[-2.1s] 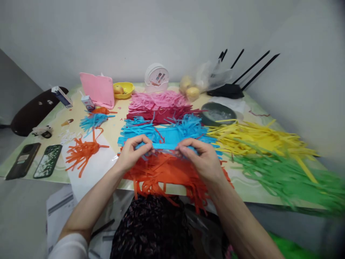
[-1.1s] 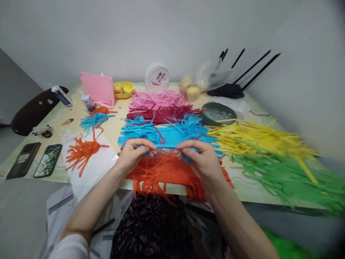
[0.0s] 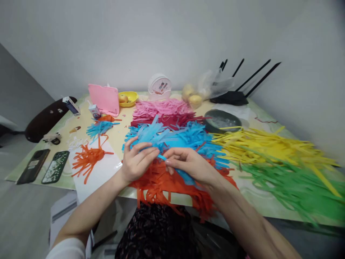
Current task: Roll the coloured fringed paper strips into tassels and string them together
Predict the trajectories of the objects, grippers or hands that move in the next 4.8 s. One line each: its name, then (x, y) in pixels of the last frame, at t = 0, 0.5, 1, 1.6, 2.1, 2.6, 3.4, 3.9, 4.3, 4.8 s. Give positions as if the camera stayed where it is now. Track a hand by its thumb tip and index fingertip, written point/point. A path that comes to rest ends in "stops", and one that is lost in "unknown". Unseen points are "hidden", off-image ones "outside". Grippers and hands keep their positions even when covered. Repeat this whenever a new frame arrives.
blue fringed paper strip: (161, 157) (164, 138) (152, 139) (153, 138) (156, 140) (156, 143) (151, 166) (153, 173) (156, 164) (160, 161)
left hand: (153, 157)/(160, 156) (165, 141)/(167, 139) (144, 128)/(146, 131) (145, 125)/(146, 129) (151, 130)/(150, 137) (161, 138)/(161, 140) (157, 162)/(159, 163) (160, 169)/(162, 173) (162, 161)/(164, 164) (164, 155)/(165, 155)
right hand: (162, 163)/(162, 163) (165, 142)/(163, 140) (213, 117)/(216, 116) (233, 127)/(237, 132) (212, 115)/(215, 113) (178, 132)/(179, 134) (154, 161)/(160, 166) (161, 170)/(160, 167) (164, 159)/(163, 159) (168, 150)/(169, 152)

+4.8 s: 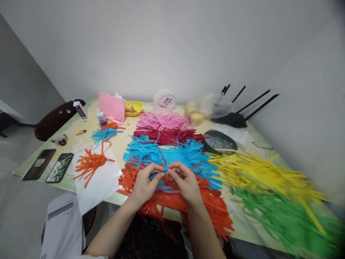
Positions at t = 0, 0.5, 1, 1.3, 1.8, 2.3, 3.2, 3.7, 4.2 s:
blue fringed paper strip: (160, 178) (157, 178) (158, 186) (167, 192) (179, 199) (159, 198) (154, 188) (85, 166) (84, 166)
left hand: (163, 173)/(164, 172) (161, 172)/(164, 174) (162, 174)/(162, 177) (171, 180)/(171, 181) (179, 184)/(175, 181) (165, 183)/(158, 180) (154, 174)/(155, 173) (82, 162)/(87, 158) (112, 150)/(114, 146)
right hand: (167, 170)/(168, 170) (164, 170)/(164, 171) (161, 172)/(161, 172) (172, 176)/(172, 179) (180, 182)/(178, 182) (163, 180)/(162, 183) (158, 167)/(158, 167) (163, 175)/(162, 165) (185, 139)/(183, 138)

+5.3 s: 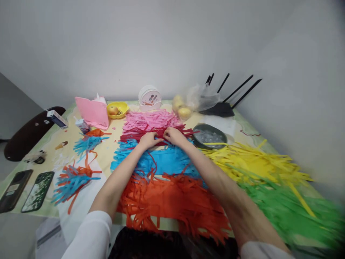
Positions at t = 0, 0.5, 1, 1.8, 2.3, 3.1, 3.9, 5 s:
dark red fringed paper strip: (160, 135) (154, 133) (80, 91) (148, 171) (148, 177) (158, 167) (150, 170) (151, 170)
left hand: (161, 140)/(158, 137) (150, 130)/(152, 128) (60, 98)/(57, 95) (134, 176)/(144, 169) (121, 178)/(140, 166) (144, 171)/(139, 170) (143, 171)/(133, 174) (140, 171)/(140, 167)
right hand: (163, 136)/(164, 136) (156, 141)/(157, 137) (157, 135)/(157, 132) (163, 173)/(153, 170) (177, 178)/(158, 178) (188, 165)/(168, 175) (156, 168)/(163, 169) (164, 172)/(161, 166)

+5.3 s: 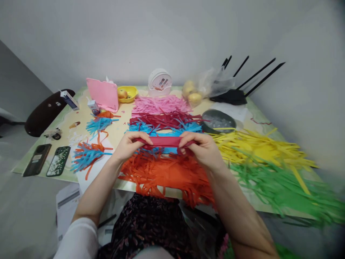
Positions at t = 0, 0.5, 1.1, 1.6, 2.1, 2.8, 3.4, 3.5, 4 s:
dark red fringed paper strip: (164, 142) (164, 141) (164, 142) (165, 143) (166, 141) (166, 151) (162, 143) (162, 142) (170, 134)
left hand: (146, 143)/(150, 145) (154, 141)/(153, 135) (153, 140)/(155, 141) (155, 144)/(160, 139) (155, 141)/(159, 139) (161, 153)/(164, 153) (157, 145)/(161, 142) (157, 143)/(161, 141) (170, 132)/(171, 131)
right hand: (182, 143)/(180, 147) (175, 143)/(174, 137) (179, 142)/(175, 143) (177, 143)/(174, 136) (178, 141)/(173, 138) (180, 153)/(169, 158) (163, 149)/(163, 148) (164, 148)/(164, 147) (171, 133)/(169, 132)

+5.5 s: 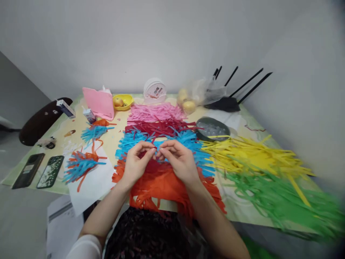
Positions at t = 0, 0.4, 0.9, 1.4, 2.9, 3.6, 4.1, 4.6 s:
dark red fringed paper strip: (153, 163) (150, 164) (150, 168) (151, 165) (88, 135) (94, 134) stops
left hand: (157, 149)/(154, 150) (151, 155)/(152, 156) (152, 158)/(148, 158) (153, 158)/(155, 155) (109, 125)/(106, 121) (163, 138)/(163, 136) (144, 126)/(145, 118) (159, 129)/(160, 129)
right hand: (160, 150)/(160, 149) (154, 155)/(153, 155) (151, 155)/(152, 155) (154, 156)/(153, 158) (172, 135)/(172, 138) (169, 136)/(170, 130) (167, 136)/(166, 136) (166, 134)/(166, 129)

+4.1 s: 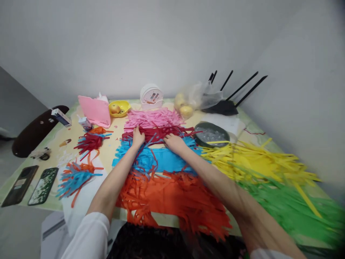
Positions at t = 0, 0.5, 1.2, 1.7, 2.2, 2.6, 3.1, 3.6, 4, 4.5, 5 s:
dark red fringed paper strip: (156, 134) (161, 135) (161, 134) (161, 135) (163, 135) (162, 132) (144, 122) (54, 91) (145, 152) (157, 160) (156, 162)
left hand: (142, 133)/(143, 125) (157, 136)/(158, 136) (158, 139)/(158, 140) (159, 140)/(159, 137) (160, 136)/(163, 133) (159, 132)/(160, 130) (121, 110)/(119, 108) (43, 110)/(41, 109) (135, 162)/(139, 159) (132, 161)/(146, 153) (137, 178)/(149, 159)
right hand: (165, 143)/(165, 143) (164, 141)/(164, 136) (167, 137)/(164, 138) (163, 139)/(164, 136) (164, 135)/(165, 134) (160, 141)/(160, 139) unknown

